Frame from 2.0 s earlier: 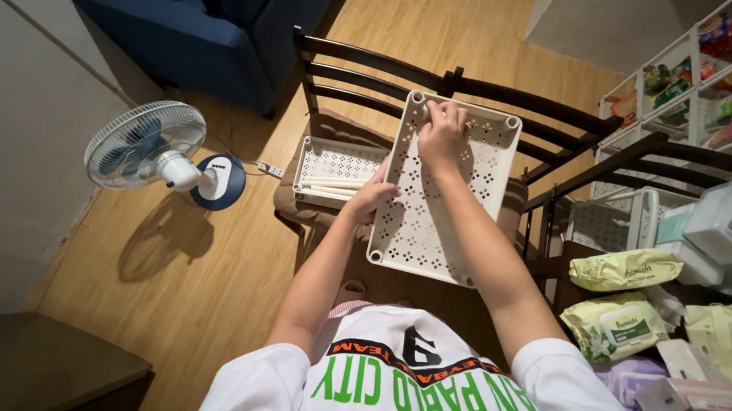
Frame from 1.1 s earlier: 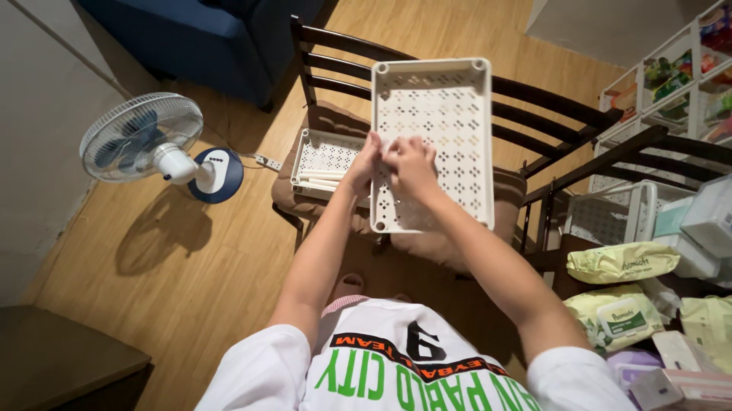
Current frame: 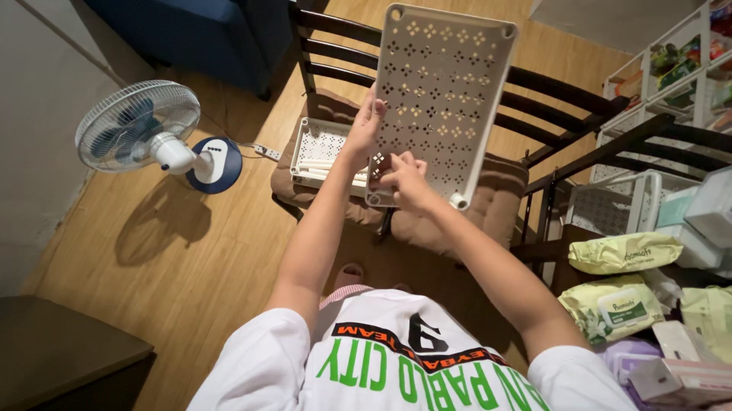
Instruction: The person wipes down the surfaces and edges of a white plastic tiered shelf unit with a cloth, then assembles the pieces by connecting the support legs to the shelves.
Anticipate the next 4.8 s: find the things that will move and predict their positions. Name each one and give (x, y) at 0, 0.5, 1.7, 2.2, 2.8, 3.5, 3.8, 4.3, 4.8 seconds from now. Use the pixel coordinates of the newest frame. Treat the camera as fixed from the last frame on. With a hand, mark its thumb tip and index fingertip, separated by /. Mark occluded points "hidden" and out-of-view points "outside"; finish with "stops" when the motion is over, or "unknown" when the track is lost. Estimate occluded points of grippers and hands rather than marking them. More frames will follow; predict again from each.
white perforated plastic shelf tray: (439, 108) (436, 106) (403, 92) (381, 101) (382, 114) (431, 156) (423, 150) (427, 152) (438, 168)
crumpled white wet wipe: (389, 183) (385, 185) (407, 171) (437, 161) (446, 154) (473, 96) (475, 96) (470, 91) (436, 88)
left hand: (378, 101)/(383, 82) (376, 99)/(380, 77) (352, 90)/(363, 94) (337, 99)/(345, 92) (341, 111)/(345, 105) (391, 153)/(388, 129) (384, 147)/(386, 122) (390, 143)/(392, 130) (395, 166)/(394, 133)
right hand: (393, 199)/(372, 190) (384, 198)/(374, 190) (420, 181)/(405, 183) (452, 176)/(433, 166) (451, 166)/(446, 153) (474, 125)/(469, 104) (472, 122)/(477, 104) (471, 122)/(467, 104) (446, 116)/(431, 92)

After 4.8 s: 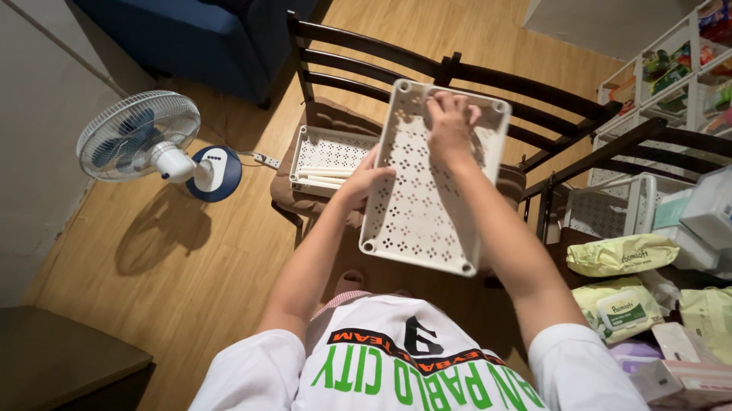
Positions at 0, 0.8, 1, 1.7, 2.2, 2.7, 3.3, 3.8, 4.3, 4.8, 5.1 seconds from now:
white perforated plastic shelf tray: (435, 177) (451, 174) (454, 176) (451, 173) (438, 168) (434, 150) (439, 161) (417, 136) (436, 157) (379, 130) (377, 130)
crumpled white wet wipe: (432, 98) (417, 107) (414, 108) (417, 104) (465, 110) (396, 146) (450, 99) (389, 166) (393, 139) (384, 201) (428, 176)
left hand: (392, 175)/(391, 143) (409, 173)/(410, 148) (409, 174)/(411, 148) (406, 176)/(408, 148) (388, 154)/(389, 145) (378, 143)/(389, 145) (388, 145)/(397, 143) (363, 137)/(369, 132) (387, 139)/(394, 145) (329, 136)/(334, 138) (330, 134)/(339, 132)
right hand: (442, 126)/(427, 103) (411, 134)/(408, 106) (410, 134)/(409, 106) (410, 140)/(411, 103) (450, 122)/(468, 106) (394, 168)/(397, 150) (429, 119)/(446, 100) (393, 190)/(391, 171) (387, 167)/(393, 149) (381, 208)/(382, 204) (404, 187)/(427, 165)

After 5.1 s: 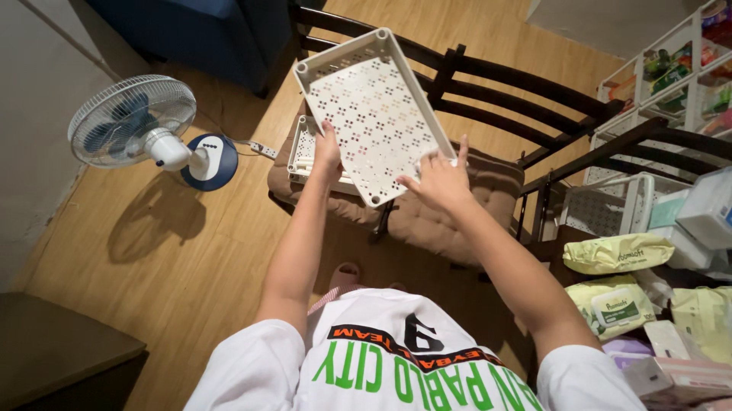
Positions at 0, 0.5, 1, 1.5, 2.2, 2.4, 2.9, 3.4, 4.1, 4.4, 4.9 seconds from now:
white perforated plastic shelf tray: (374, 116) (422, 131) (409, 123) (406, 117) (419, 148) (428, 154) (405, 132) (384, 121) (390, 139) (373, 126) (359, 136)
crumpled white wet wipe: (426, 163) (375, 136) (415, 125) (376, 162) (443, 91) (422, 94) (368, 174) (380, 191) (432, 167) (451, 159) (429, 164)
left hand: (326, 120)/(335, 118) (362, 127)/(377, 133) (348, 122)/(360, 123) (346, 120)/(351, 118) (370, 129)/(377, 125) (376, 136)/(383, 141) (351, 128)/(360, 130) (335, 116)/(346, 118) (305, 111)/(313, 125) (289, 122)/(300, 139) (241, 117)/(273, 106)
right hand: (401, 175)/(425, 153) (373, 163)/(375, 151) (412, 138)/(424, 118) (382, 177)/(379, 151) (425, 104)/(454, 86) (401, 111)/(423, 95) (369, 195)/(369, 178) (375, 199)/(378, 185) (475, 120)/(458, 126) (457, 131)/(444, 135) (441, 135)/(423, 146)

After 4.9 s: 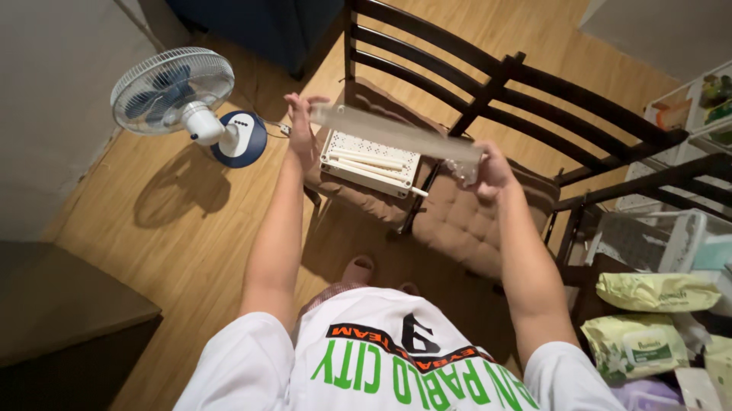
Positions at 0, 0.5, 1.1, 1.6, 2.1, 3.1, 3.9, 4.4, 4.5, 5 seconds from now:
white perforated plastic shelf tray: (391, 132) (381, 131) (371, 143) (380, 133) stops
crumpled white wet wipe: (463, 169) (448, 150) (429, 178) (437, 165) (509, 212) outside outside stops
left hand: (286, 98)/(316, 91) (322, 140)/(325, 138) (323, 149)/(302, 153) (412, 157)/(416, 161) (517, 197)/(515, 197) outside outside outside outside outside
right hand: (478, 141)/(458, 150) (435, 159)/(440, 147) (421, 180)/(423, 173) (444, 169)/(445, 155) (520, 215)/(516, 211) outside outside outside outside outside

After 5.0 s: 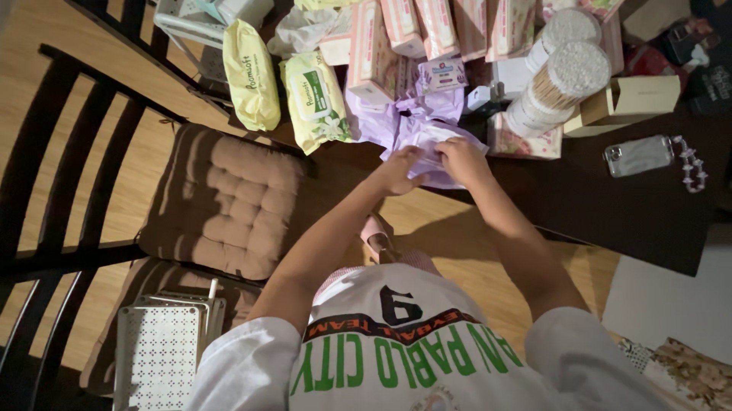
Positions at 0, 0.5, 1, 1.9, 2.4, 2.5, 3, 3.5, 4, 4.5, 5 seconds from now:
white wet wipe: hidden hidden hidden (441, 140) (433, 141) (435, 140) (439, 134) (402, 132) (372, 161) (408, 194) (407, 187)
purple wet wipes pack: (437, 153) (435, 150) (434, 150) (436, 150) (434, 153) (433, 152) (436, 157) (431, 167) (432, 154) stops
left hand: (425, 178)/(422, 151) (422, 172)/(420, 147) (423, 171)/(418, 146) (424, 171)/(416, 139) (424, 173)/(417, 140) (424, 170)/(416, 138) (420, 172)/(412, 142) (400, 135)/(399, 126) (372, 150)/(373, 147) (414, 192)/(416, 144) (419, 192)/(435, 155)
right hand: (442, 155)/(437, 151) (440, 152)/(441, 152) (435, 151)/(436, 150) (446, 142)/(445, 133) (438, 142)/(440, 138) (439, 141)/(442, 135) (451, 121)/(453, 117) (417, 115)/(413, 106) (429, 164)/(424, 154) (445, 136)/(444, 129) (459, 157)/(441, 154)

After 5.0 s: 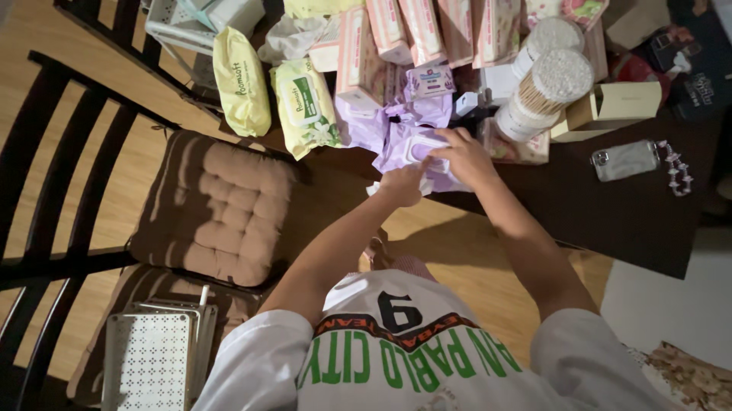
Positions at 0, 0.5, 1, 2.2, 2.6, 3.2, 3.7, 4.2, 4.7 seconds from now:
white wet wipe: (400, 186) (405, 196) (415, 183) (360, 174) (307, 144) (271, 135) (277, 135) (184, 181) (257, 136)
purple wet wipes pack: (426, 158) (427, 159) (428, 154) (417, 152) (388, 204) stops
left hand: (413, 191)/(427, 154) (417, 200)/(440, 165) (419, 173)/(433, 150) (352, 148)/(357, 140) (290, 133)/(288, 127) (209, 139)/(209, 141) (239, 129)/(246, 125) (126, 194)/(140, 185) (223, 121)/(233, 114)
right hand: (451, 156)/(434, 154) (452, 161)/(439, 157) (438, 171)/(431, 155) (440, 164)/(425, 154) (310, 148)/(296, 112) (293, 110)/(296, 105) (281, 118)/(281, 108) (307, 74)/(304, 75) (294, 90)/(291, 70)

